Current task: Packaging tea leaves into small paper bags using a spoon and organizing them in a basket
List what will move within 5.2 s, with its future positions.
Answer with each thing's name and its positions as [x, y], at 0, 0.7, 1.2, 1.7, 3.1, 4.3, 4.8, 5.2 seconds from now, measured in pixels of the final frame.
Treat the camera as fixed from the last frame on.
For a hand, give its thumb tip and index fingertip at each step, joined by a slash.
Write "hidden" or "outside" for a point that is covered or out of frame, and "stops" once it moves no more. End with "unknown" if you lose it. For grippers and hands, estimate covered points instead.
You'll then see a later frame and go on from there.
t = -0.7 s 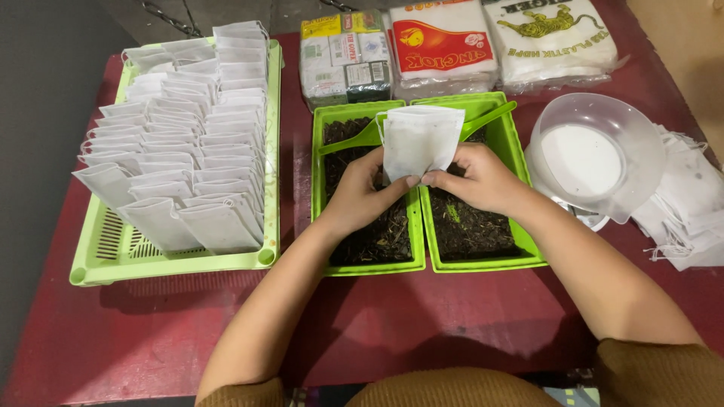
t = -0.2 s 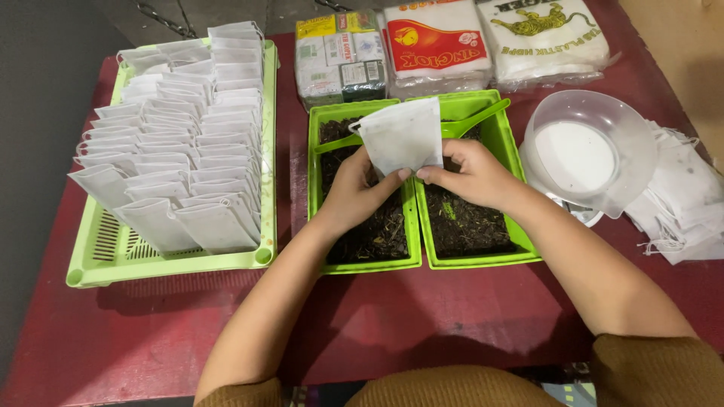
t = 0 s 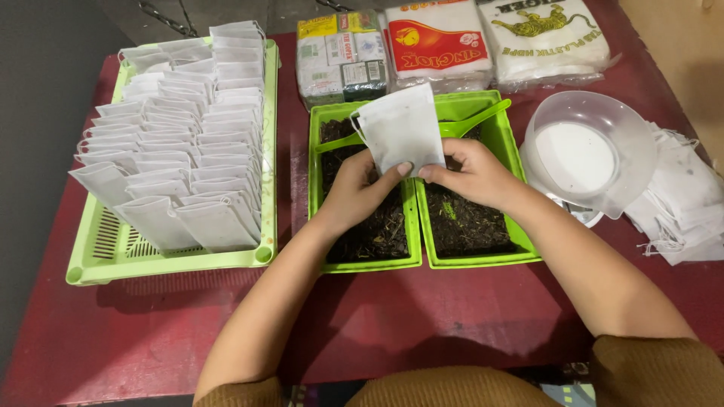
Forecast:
white filled paper tea bag: [402, 131] [409, 141] [408, 136] [409, 135] [416, 146] [419, 143] [426, 132] [428, 140]

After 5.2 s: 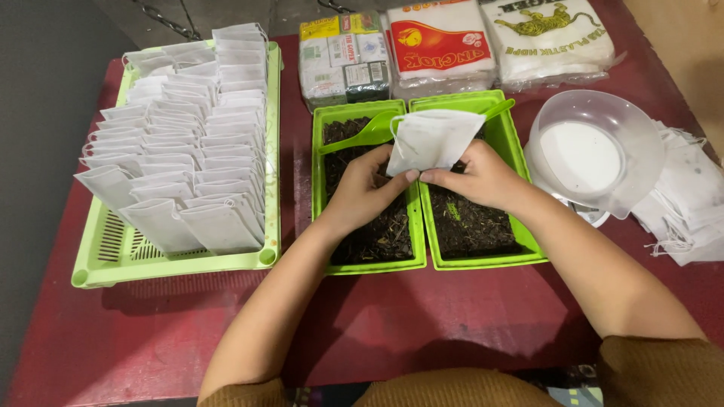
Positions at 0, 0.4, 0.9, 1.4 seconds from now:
white filled paper tea bag: [432, 140] [429, 136] [467, 137] [593, 115]
left hand: [413, 173]/[412, 164] [415, 172]/[411, 163] [444, 161]/[434, 156] [555, 130]/[538, 130]
right hand: [423, 175]/[414, 155] [426, 172]/[416, 158] [453, 166]/[440, 140] [596, 125]/[596, 124]

